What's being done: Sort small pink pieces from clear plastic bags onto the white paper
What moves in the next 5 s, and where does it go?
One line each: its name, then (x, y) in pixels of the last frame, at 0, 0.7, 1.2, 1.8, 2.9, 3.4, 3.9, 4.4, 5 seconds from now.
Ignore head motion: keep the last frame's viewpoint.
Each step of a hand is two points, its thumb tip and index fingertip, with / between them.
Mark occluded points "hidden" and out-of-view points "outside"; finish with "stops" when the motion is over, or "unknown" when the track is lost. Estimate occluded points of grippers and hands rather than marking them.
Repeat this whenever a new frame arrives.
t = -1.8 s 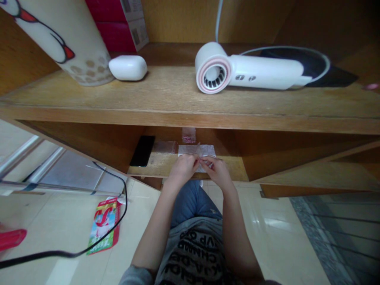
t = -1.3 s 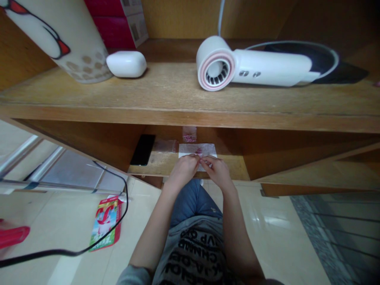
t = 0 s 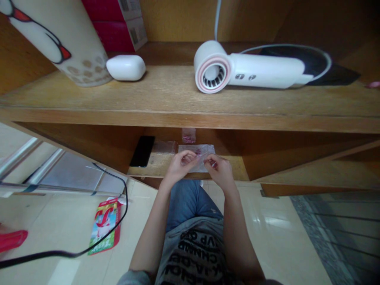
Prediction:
small clear plastic bag: (199, 160) (196, 157) (194, 156) (193, 154) (199, 154) (201, 154) (202, 154) (199, 153) (171, 142)
left hand: (196, 159)/(196, 158) (188, 152)/(184, 148) (187, 151)/(182, 148) (181, 148)/(183, 146) (195, 155)/(198, 153) (200, 158)/(201, 149) (201, 156)/(205, 150) (196, 155)/(200, 150) (165, 147)/(164, 145)
right hand: (206, 162)/(205, 165) (211, 156)/(209, 157) (205, 156)/(204, 158) (209, 151)/(201, 149) (208, 154)/(205, 150) (207, 154)/(205, 152) (205, 154)/(202, 154) (204, 154)/(202, 158) (211, 153)/(209, 159)

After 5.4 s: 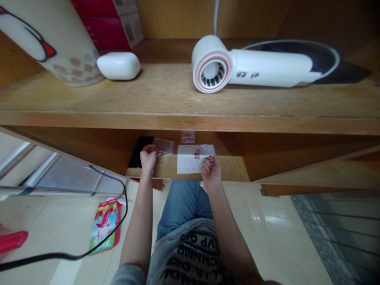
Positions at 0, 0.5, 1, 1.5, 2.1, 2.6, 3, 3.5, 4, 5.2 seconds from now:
handful of small pink pieces: (211, 161) (211, 161) (206, 146) hidden hidden hidden hidden hidden hidden (196, 155)
left hand: (158, 148)/(156, 146) (165, 147)/(163, 142) (176, 149)/(172, 139) (176, 149)/(173, 139) (176, 149)/(171, 139) (176, 149)/(172, 139) (176, 148)/(172, 139) (181, 141)/(178, 135) (188, 138)/(188, 137) (175, 129)/(177, 131)
right hand: (213, 154)/(211, 160) (213, 154)/(211, 159) (200, 141)/(200, 148) (193, 146)/(195, 149) (193, 147)/(194, 150) (192, 148)/(193, 150) (192, 148)/(193, 149) (192, 147)/(193, 149) (192, 147)/(193, 149) (211, 134)/(205, 140)

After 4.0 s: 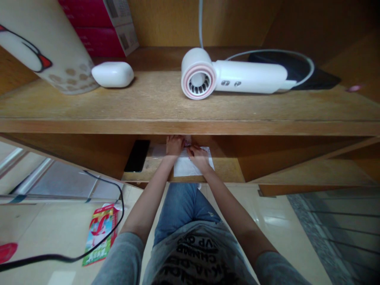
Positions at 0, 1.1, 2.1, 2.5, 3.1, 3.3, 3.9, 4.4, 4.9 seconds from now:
left hand: (184, 141)/(184, 140) (171, 132)/(172, 135) (171, 136)/(171, 139) stops
right hand: (188, 150)/(189, 152) (206, 136)/(201, 143) (196, 158)/(196, 157) (199, 163)/(199, 163) (202, 157)/(201, 154) (204, 156)/(201, 154) (199, 157)/(197, 156) (193, 159)/(193, 158) (192, 158)/(192, 158)

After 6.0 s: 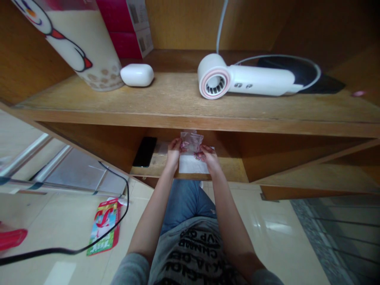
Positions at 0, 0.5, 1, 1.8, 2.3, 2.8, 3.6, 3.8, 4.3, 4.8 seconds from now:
small clear plastic bag: (191, 142) (193, 152) (194, 153) (199, 159) (202, 160) (199, 158) (199, 159) (197, 159) stops
left hand: (182, 139)/(182, 141) (198, 153)/(197, 153) (198, 153)/(199, 154) (199, 158)/(201, 159) (201, 157)/(202, 161) (195, 155)/(197, 156) (192, 156)/(190, 154) (188, 154)/(185, 152) stops
right hand: (200, 146)/(199, 147) (198, 156)/(197, 155) (199, 156)/(197, 155) (200, 157)/(199, 161) (204, 156)/(203, 164) (202, 156)/(202, 157) (207, 155)/(214, 151) (207, 155)/(209, 155) (199, 157)/(201, 158) (203, 155)/(203, 156)

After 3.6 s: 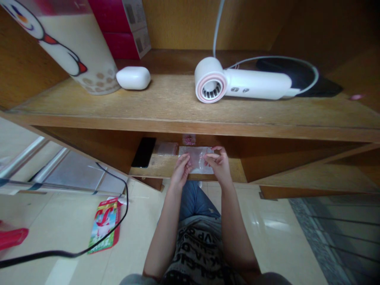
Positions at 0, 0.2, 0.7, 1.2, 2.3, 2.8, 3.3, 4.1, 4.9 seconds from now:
small clear plastic bag: (198, 160) (196, 160) (193, 158) (193, 158) (194, 155) (196, 153) (198, 153) (197, 154) (165, 144)
left hand: (190, 157)/(188, 155) (186, 155)/(183, 153) (184, 153)/(181, 151) (184, 154)/(181, 151) (187, 155)/(189, 153) (196, 160)/(197, 153) (197, 161)/(198, 155) (198, 161)/(200, 153) (155, 144)/(152, 145)
right hand: (205, 156)/(212, 152) (205, 156)/(208, 156) (198, 158)/(200, 159) (202, 156)/(201, 157) (206, 151)/(199, 149) (206, 152)/(201, 149) (206, 152)/(203, 149) (204, 153)/(201, 155) (207, 154)/(206, 157)

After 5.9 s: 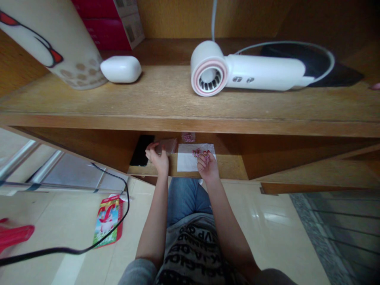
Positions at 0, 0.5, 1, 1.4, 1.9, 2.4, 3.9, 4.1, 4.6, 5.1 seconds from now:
handful of small pink pieces: (206, 157) (208, 156) (207, 150) (206, 146) (204, 145) hidden hidden hidden (195, 145) (194, 151)
left hand: (163, 146)/(159, 144) (177, 143)/(171, 135) stops
right hand: (207, 151)/(206, 155) (209, 151)/(208, 155) (211, 145)/(211, 148) (211, 140)/(207, 141) (204, 139)/(200, 140) (194, 135)/(189, 140) (186, 146)/(185, 150) (186, 144)/(188, 148) (198, 132)/(194, 136) (201, 136)/(199, 137)

